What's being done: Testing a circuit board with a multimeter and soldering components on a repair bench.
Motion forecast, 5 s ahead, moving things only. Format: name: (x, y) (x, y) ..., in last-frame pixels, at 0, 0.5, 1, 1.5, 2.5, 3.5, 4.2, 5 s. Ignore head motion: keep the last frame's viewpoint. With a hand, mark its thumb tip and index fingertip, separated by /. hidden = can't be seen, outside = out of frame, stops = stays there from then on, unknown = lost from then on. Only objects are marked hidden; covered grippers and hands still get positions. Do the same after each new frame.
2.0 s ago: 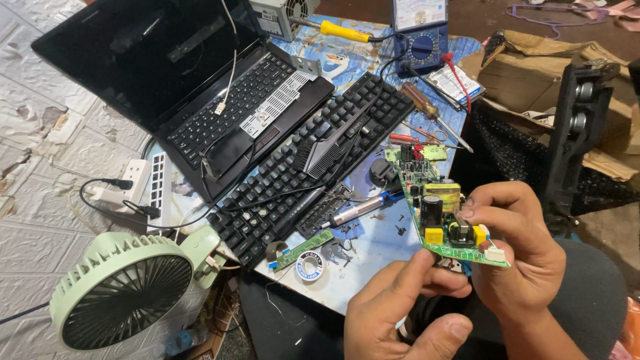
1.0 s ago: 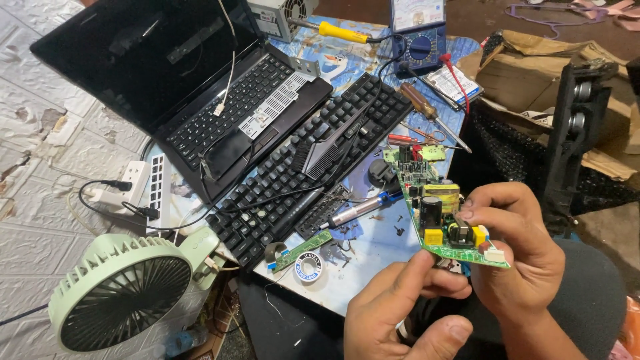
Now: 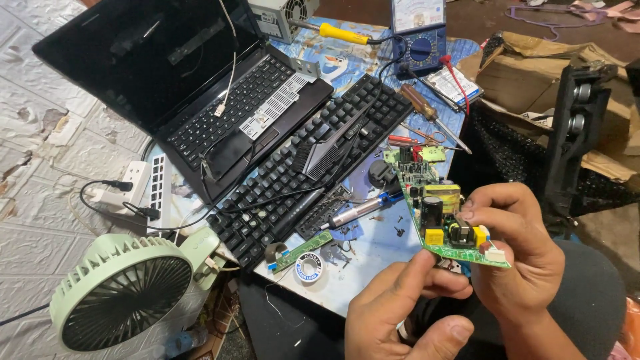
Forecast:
long green circuit board: (438, 210) (438, 209) (433, 213) (415, 220) (407, 224) (393, 217) (434, 233) (424, 270)
left hand: (464, 321)/(424, 247) (463, 319)/(424, 246) (427, 308)/(405, 256) (386, 272)/(409, 247) (368, 288)/(381, 255) (372, 303)/(376, 256) (357, 288)/(375, 275) (335, 314)/(342, 290)
right hand: (496, 249)/(463, 220) (493, 246)/(463, 219) (486, 255)/(454, 229) (441, 293)/(420, 256) (410, 317)/(409, 290) (415, 320)/(420, 300) (435, 277)/(413, 275) (411, 266)/(374, 264)

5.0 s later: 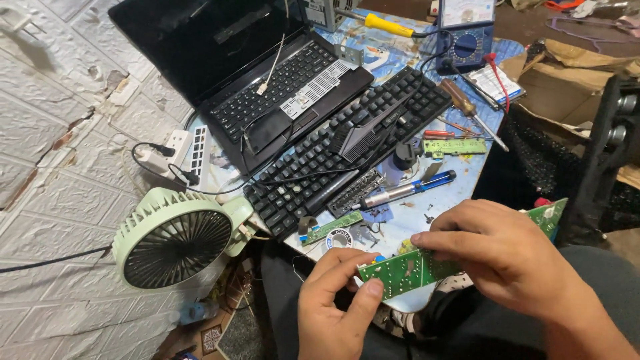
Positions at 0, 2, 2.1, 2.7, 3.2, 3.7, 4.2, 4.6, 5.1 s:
long green circuit board: (460, 250) (414, 234) (414, 234) (414, 234) (414, 234) (414, 234) (414, 234) (414, 234) (420, 238)
gray multimeter probe with red tip and lead: hidden hidden hidden hidden (511, 244) (523, 339) (545, 356) (485, 346) (438, 329)
gray multimeter probe with black lead: hidden hidden hidden hidden (504, 242) (521, 354) outside (472, 352) (448, 293)
left hand: (376, 277)/(380, 259) outside (440, 339)/(423, 350) (455, 301)/(448, 304) (514, 330)/(515, 322) (516, 350)/(507, 317) outside/(517, 341) outside/(437, 336) (342, 294)/(343, 282)
right hand: (450, 243)/(413, 238) (554, 209)/(540, 210) (506, 241)/(496, 238) (455, 287)/(444, 265) (528, 252)/(511, 244) (547, 352)/(519, 325) (547, 335)/(514, 290) (470, 355)/(446, 319) (448, 289)/(436, 308)

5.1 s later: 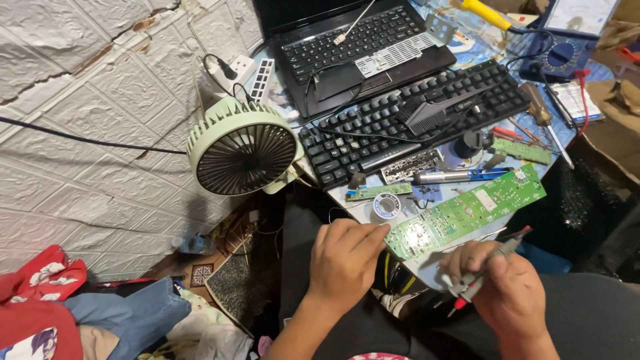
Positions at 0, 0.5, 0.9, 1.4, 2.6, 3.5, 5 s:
long green circuit board: (466, 212) (475, 204) (472, 189) (473, 210) stops
gray multimeter probe with red tip and lead: (472, 290) (506, 263) (525, 235) (496, 270) (481, 289) (464, 288) (460, 274)
gray multimeter probe with black lead: (492, 260) (512, 246) (526, 221) (507, 258) (410, 305) (398, 288) (379, 275)
left hand: (382, 239)/(388, 229) (410, 232)/(411, 224) (412, 215)/(413, 206) (401, 245)/(402, 231) (428, 276)/(424, 272) (420, 267)/(418, 264) (407, 251)/(406, 246)
right hand: (495, 256)/(473, 272) (542, 234)/(505, 235) (565, 205)/(523, 213) (519, 256)/(496, 252) (476, 295)/(463, 271) (441, 282)/(449, 279) (435, 255)/(430, 253)

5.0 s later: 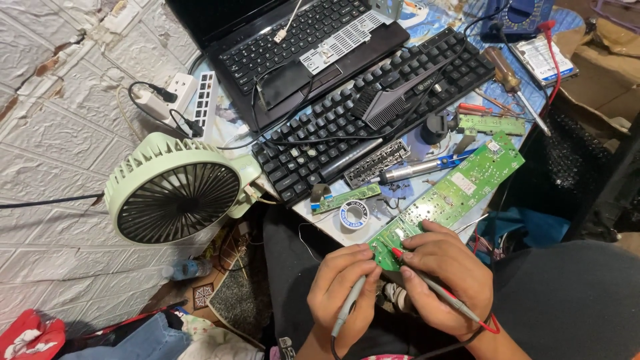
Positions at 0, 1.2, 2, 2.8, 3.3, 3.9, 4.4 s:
gray multimeter probe with black lead: (349, 301) (348, 301) (348, 300) (350, 285) stops

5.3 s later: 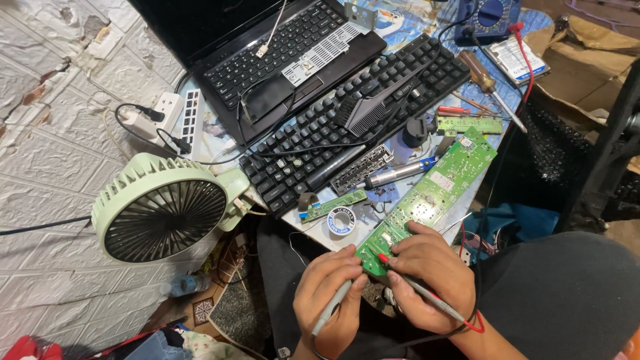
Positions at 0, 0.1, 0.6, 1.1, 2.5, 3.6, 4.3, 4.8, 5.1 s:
gray multimeter probe with red tip and lead: (421, 289) (421, 289) (421, 291) (422, 291) (432, 290) (469, 262) hidden hidden hidden
gray multimeter probe with black lead: (333, 304) (332, 304) (334, 304) (334, 301) (338, 308) (458, 262) hidden hidden hidden
left hand: (360, 275)/(362, 270) (361, 275)/(363, 268) (363, 276)/(363, 267) (362, 274)/(361, 263) (364, 279)/(364, 271) (391, 270)/(374, 246) (379, 273)/(363, 243) (368, 270)/(353, 237) (370, 275)/(354, 247)
right hand: (394, 273)/(389, 270) (394, 274)/(389, 270) (392, 273)/(387, 270) (393, 273)/(390, 272) (404, 273)/(397, 268) (442, 260)/(439, 248) (458, 255)/(473, 233) (451, 244)/(453, 225) (409, 281)/(398, 267)

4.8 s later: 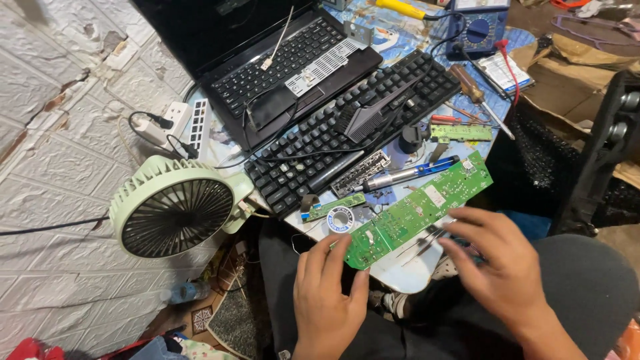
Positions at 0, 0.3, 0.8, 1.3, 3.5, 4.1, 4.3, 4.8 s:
yellow-handled soldering iron: (391, 4) (391, 4) outside outside (554, 29) (499, 126) (508, 104) (485, 50)
blue and silver desoldering pump: (407, 174) (407, 174) (407, 174) (407, 174) (409, 131) (373, 124) (380, 130) (392, 125)
left hand: (365, 269)/(350, 238) (367, 274)/(351, 248) (362, 271)/(348, 250) (367, 275)/(352, 249) (404, 145)/(407, 136) (367, 133)/(367, 124) (374, 137)/(377, 135) (382, 129)/(384, 120)
right hand: (442, 243)/(444, 225) (402, 275)/(391, 263) (399, 15)/outside (407, 22)/(403, 5) outside/(549, 0) (553, 113)/(523, 113) (548, 111)/(531, 100) (531, 56)/(503, 56)

